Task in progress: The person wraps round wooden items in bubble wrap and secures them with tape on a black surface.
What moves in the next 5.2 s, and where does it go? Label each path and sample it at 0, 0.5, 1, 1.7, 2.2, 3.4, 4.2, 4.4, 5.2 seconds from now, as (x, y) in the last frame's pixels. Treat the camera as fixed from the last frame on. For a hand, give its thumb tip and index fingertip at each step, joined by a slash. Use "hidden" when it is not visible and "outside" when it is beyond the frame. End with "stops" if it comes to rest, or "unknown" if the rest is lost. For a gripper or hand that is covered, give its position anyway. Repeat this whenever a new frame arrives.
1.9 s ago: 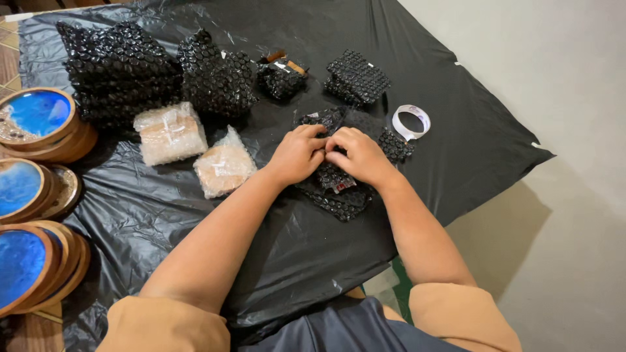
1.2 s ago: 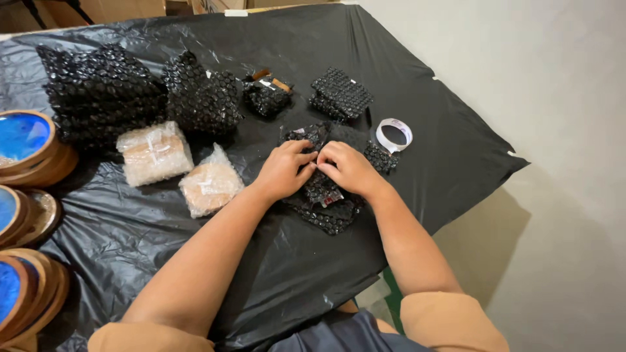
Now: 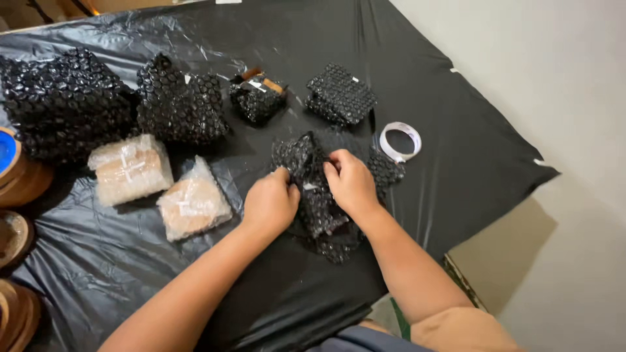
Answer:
small black bubble wrap sheet: (311, 184) (296, 178) (228, 220) (203, 245) (211, 233) (183, 247) (175, 249) (177, 246) (169, 243)
left hand: (294, 188)/(286, 186) (281, 176)/(268, 168) (205, 223)/(193, 216) (182, 254)/(169, 243) (190, 235)/(182, 224) (206, 296)/(159, 252) (173, 275)/(161, 251) (171, 273)/(162, 251) (123, 252)/(143, 253)
right hand: (325, 166)/(330, 159) (317, 163)/(318, 153) (243, 205)/(240, 187) (220, 226)/(214, 210) (227, 221)/(222, 210) (192, 240)/(188, 227) (187, 288)/(176, 240) (195, 278)/(178, 235) (185, 247)/(171, 233)

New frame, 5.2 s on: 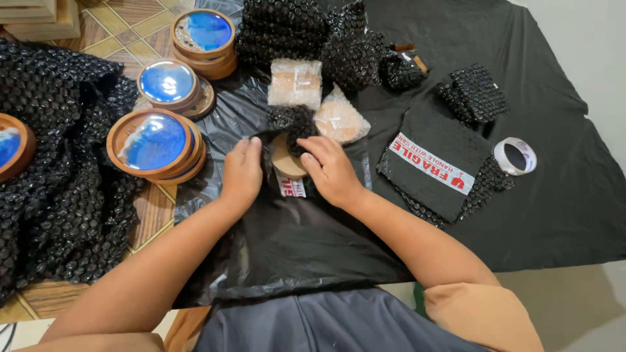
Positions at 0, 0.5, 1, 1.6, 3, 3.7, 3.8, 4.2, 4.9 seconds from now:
left hand: (255, 140)/(261, 150) (291, 184)/(279, 152) (285, 166)/(285, 167) (284, 167)/(284, 172) (296, 186)/(295, 180) (304, 200)/(298, 188) stops
right hand: (305, 157)/(297, 140) (302, 157)/(302, 147) (297, 170)/(291, 145) (301, 165)/(295, 154) (306, 157)/(293, 140) (293, 153)/(292, 151) (292, 153)/(291, 152) (293, 151)/(294, 152) (307, 149)/(309, 152)

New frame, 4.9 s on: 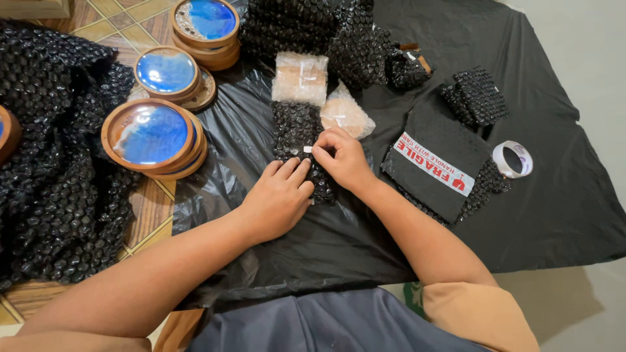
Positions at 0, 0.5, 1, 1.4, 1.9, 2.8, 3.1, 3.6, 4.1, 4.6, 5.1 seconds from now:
small black bubble wrap sheet: (298, 149) (299, 149) (304, 147) (310, 146) (218, 162) (218, 162) (218, 162) (272, 173) (280, 212) (172, 209) (172, 209)
roll of clear tape: (513, 159) (513, 159) (513, 159) (513, 159) (443, 122) (377, 116) (370, 152) (321, 133) (296, 154) (252, 160) (249, 169)
black wrap piece with FRAGILE label: (435, 164) (435, 164) (435, 164) (435, 164) (435, 164) (435, 164) (341, 196) (354, 206) (347, 220) (349, 220) (344, 198)
left hand: (309, 201)/(303, 189) (308, 201)/(304, 188) (310, 202)/(306, 182) (320, 193)/(315, 172) (304, 218)/(296, 209) (367, 138)/(363, 128) (340, 183)/(346, 153) (263, 169)/(263, 162) (284, 176)/(283, 143) (244, 179)/(242, 173) (260, 191)/(254, 162)
right hand: (313, 147)/(315, 150) (311, 150)/(314, 145) (348, 127)/(345, 123) (439, 107)/(437, 105) (414, 123)/(406, 116) (373, 138)/(379, 134) (371, 178)/(379, 172) (325, 159)/(337, 149) (308, 171)/(308, 162) (360, 256)/(351, 188) (364, 220)/(365, 191)

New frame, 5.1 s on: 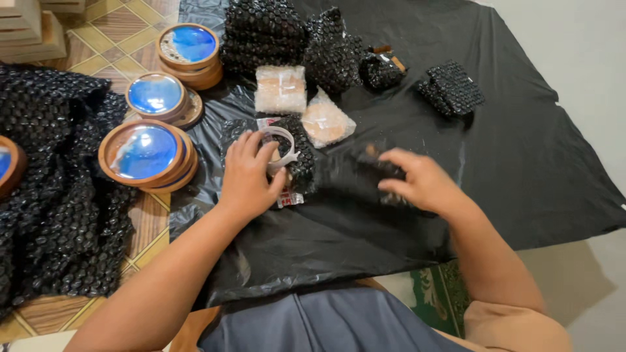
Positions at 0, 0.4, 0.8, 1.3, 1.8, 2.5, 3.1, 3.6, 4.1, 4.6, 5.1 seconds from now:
black wrap piece with FRAGILE label: (360, 173) (317, 144) (309, 135) (293, 144) outside outside outside outside (22, 171) outside (223, 67)
wooden dish with blue ocean resin: (5, 165) (5, 165) (5, 165) (5, 165) (5, 165) (4, 122) (4, 68) (43, 143) (35, 150) outside (239, 33)
large black bubble wrap sheet: (57, 188) (57, 188) (57, 188) (57, 188) (57, 188) (57, 188) (57, 188) (57, 188) (26, 196) outside (257, 169)
left hand: (282, 172)/(275, 145) (280, 153)/(298, 147) (260, 140)/(281, 146) (288, 146)/(283, 140) outside outside outside outside (10, 151)/outside outside (186, 74)/outside
right hand: (381, 189)/(379, 163) (296, 181)/(291, 177) (335, 153)/(346, 119) (284, 174)/(290, 132) (109, 192)/(67, 141) (53, 147)/(49, 143) (36, 37)/(50, 38) (54, 124)/(65, 116) (63, 146)/(65, 126) outside/(19, 46) (309, 84)/(302, 41)

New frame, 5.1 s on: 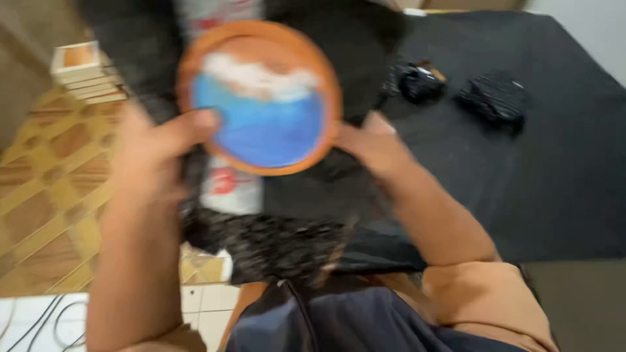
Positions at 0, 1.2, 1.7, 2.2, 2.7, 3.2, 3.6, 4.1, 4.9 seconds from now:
roll of clear tape: (313, 169) (313, 169) (313, 169) (313, 169) (325, 161) (322, 160) (323, 161) (315, 157) (302, 145)
black wrap piece with FRAGILE label: (254, 117) (466, 154) (482, 156) (472, 155) stops
wooden dish with blue ocean resin: (259, 98) (479, 148) (490, 154) (480, 153) stops
large black bubble wrap sheet: (259, 186) (464, 172) (485, 176) (469, 166) stops
left hand: (218, 125)/(213, 61) (454, 146)/(433, 141) (481, 161)/(463, 120) (435, 191)/(427, 176) (330, 162)/(328, 163) (334, 179)/(338, 164) (337, 176)/(342, 166) (330, 171)/(335, 168) (318, 165)/(317, 134)
right hand: (318, 128)/(322, 95) (531, 133)/(541, 116) (475, 175)/(487, 145) (464, 174)/(479, 145) (357, 168)/(358, 155) (341, 177)/(343, 171) (343, 172)/(343, 171) (338, 176)/(339, 164) (326, 202)/(329, 172)

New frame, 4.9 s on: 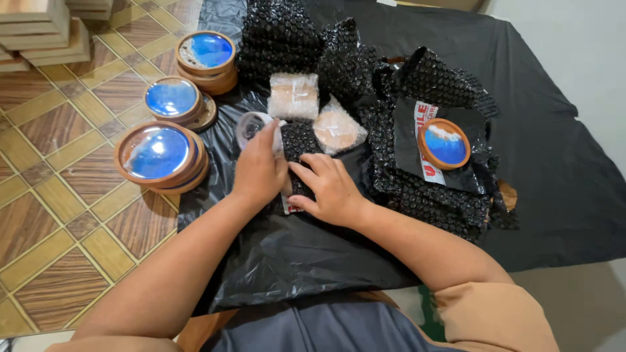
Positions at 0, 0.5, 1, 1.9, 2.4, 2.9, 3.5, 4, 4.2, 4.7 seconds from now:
small black bubble wrap sheet: (291, 161) (292, 161) (294, 165) (278, 171) (278, 171) (278, 171) (278, 171) (278, 171) (278, 171) (286, 170)
roll of clear tape: (258, 132) (257, 139) (281, 143) (277, 155) (276, 157) (278, 151) (243, 133) (219, 127) (219, 130) (220, 133)
left hand: (278, 156)/(277, 120) (278, 165)/(274, 116) (288, 164)/(296, 135) (300, 166)/(301, 164) (302, 170)/(298, 171) (304, 163)/(303, 164) (266, 138)/(269, 129) (242, 137)/(248, 111) (239, 135)/(252, 96) (265, 159)/(264, 160)
right hand: (289, 200)/(292, 164) (294, 187)/(294, 158) (312, 177)/(300, 166) (305, 168)/(307, 165) (310, 162)/(309, 166) (315, 155)/(312, 159) (326, 140)/(324, 145) (312, 154)/(311, 153) (313, 153)/(307, 147) (314, 167)/(303, 147)

